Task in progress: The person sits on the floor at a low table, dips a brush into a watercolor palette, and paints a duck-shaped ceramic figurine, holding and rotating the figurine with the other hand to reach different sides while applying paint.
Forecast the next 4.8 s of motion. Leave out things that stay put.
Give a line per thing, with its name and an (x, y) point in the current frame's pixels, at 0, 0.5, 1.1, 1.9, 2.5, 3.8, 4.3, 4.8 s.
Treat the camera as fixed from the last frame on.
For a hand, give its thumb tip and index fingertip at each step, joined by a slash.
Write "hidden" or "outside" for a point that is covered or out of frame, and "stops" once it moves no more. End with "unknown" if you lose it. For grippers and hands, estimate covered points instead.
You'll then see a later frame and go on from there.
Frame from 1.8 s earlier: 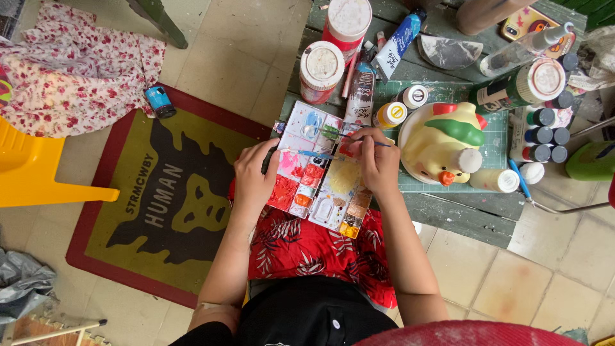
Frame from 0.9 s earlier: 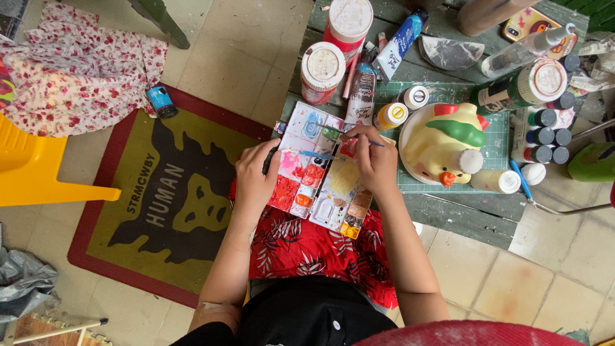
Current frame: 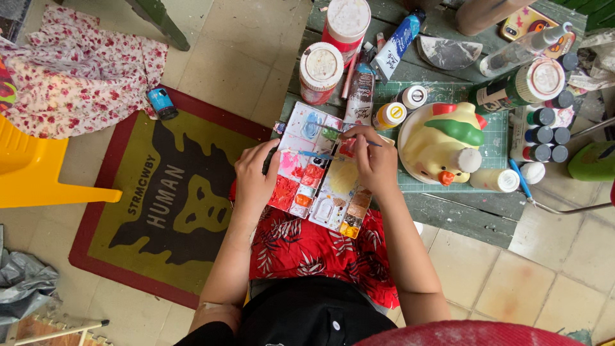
thin blue paintbrush: (357, 140) (364, 138) (358, 140) (364, 139) (355, 138) (357, 142) (345, 139) (359, 139)

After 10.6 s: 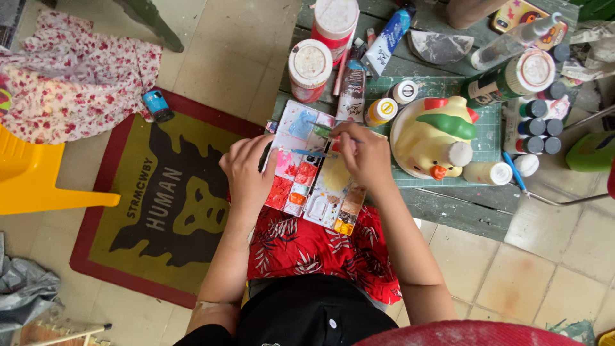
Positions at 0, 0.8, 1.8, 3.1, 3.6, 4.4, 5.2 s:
thin blue paintbrush: (336, 133) (268, 135) (263, 141) (263, 145) (261, 146) (267, 145) (308, 147)
clear spray bottle: (512, 43) (512, 43) (544, 97) hidden hidden (458, 13) (422, 50)
left hand: (276, 152)/(271, 137) (273, 137)/(273, 128) (259, 144)/(261, 137) (262, 146)/(263, 139) (260, 147)/(262, 141) (268, 148)/(267, 140) (308, 148)/(295, 117)
right hand: (343, 134)/(336, 133) (514, 37)/(574, 10) (523, 87)/outside (328, 129)/(300, 113) (330, 133)/(301, 112) (438, 2)/outside (316, 148)/(316, 143)

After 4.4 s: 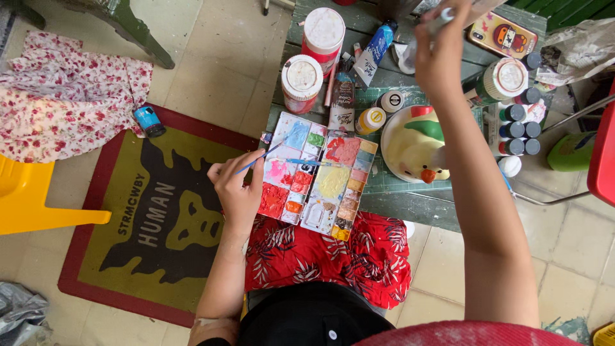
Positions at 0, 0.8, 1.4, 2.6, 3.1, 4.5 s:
thin blue paintbrush: (261, 156) (301, 156) (342, 144) (348, 137) (340, 141) (341, 145)
clear spray bottle: (437, 27) (406, 61) stops
left hand: (262, 159)/(261, 151) (301, 157)/(288, 128) (272, 169)/(263, 152) stops
right hand: (418, 17)/outside (310, 157)/(309, 153) (347, 144)/(337, 146) (351, 136)/(340, 138) (347, 137)/(337, 138) (344, 142)/(335, 146)

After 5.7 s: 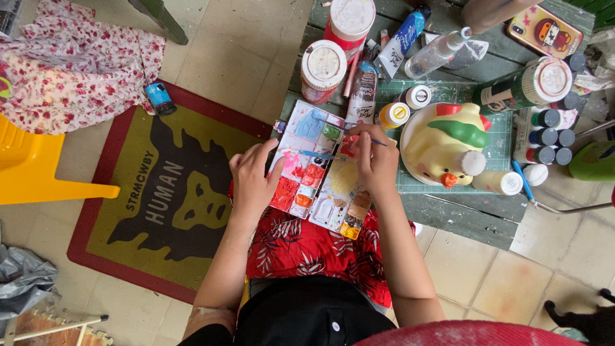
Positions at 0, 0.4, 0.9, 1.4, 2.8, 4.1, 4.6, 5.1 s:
thin blue paintbrush: (361, 136) (363, 135) (357, 133) (351, 141) (434, 218) (439, 217) stops
left hand: (283, 160)/(273, 142) (282, 159)/(273, 142) (282, 159)/(272, 142) (281, 159)/(272, 141) (340, 191)/(342, 171) (332, 186)/(333, 169) (388, 184)/(400, 151) (421, 168)/(437, 150)
right hand: (364, 133)/(353, 135) (365, 132)/(353, 134) (359, 131)/(349, 132) (359, 139)/(351, 136) (444, 220)/(438, 217) (448, 224)/(441, 218) stops

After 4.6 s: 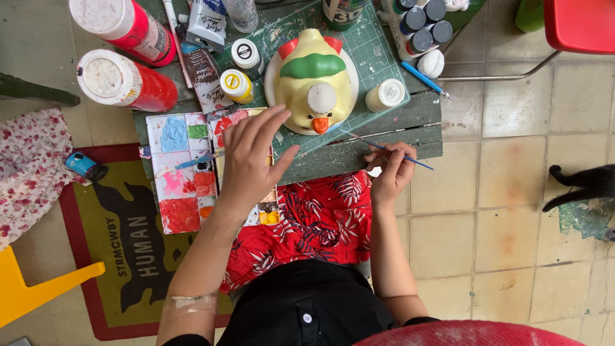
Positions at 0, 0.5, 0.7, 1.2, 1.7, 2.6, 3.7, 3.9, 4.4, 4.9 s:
thin blue paintbrush: (386, 149) (387, 147) (378, 149) (388, 146) (393, 165) (382, 158) (382, 156) (395, 152) (395, 155) (386, 154)
yellow ceramic duck figurine: (312, 82) (314, 81) (314, 81) (313, 80) (315, 87) (326, 106) stops
left hand: (297, 149)/(284, 113) (316, 117)/(317, 93) (317, 116)/(315, 94) (322, 118)/(315, 95) (329, 113)/(321, 86) (349, 133)/(345, 99) (347, 131)/(344, 95) stops
right hand: (399, 151)/(390, 149) (398, 150)/(390, 147) (390, 148)/(382, 145) (399, 150)/(389, 147) (407, 168)/(402, 165) (388, 151)/(385, 147) (395, 148)/(387, 148) (410, 144)/(401, 143) (410, 145)/(400, 145) (400, 148)/(392, 146)

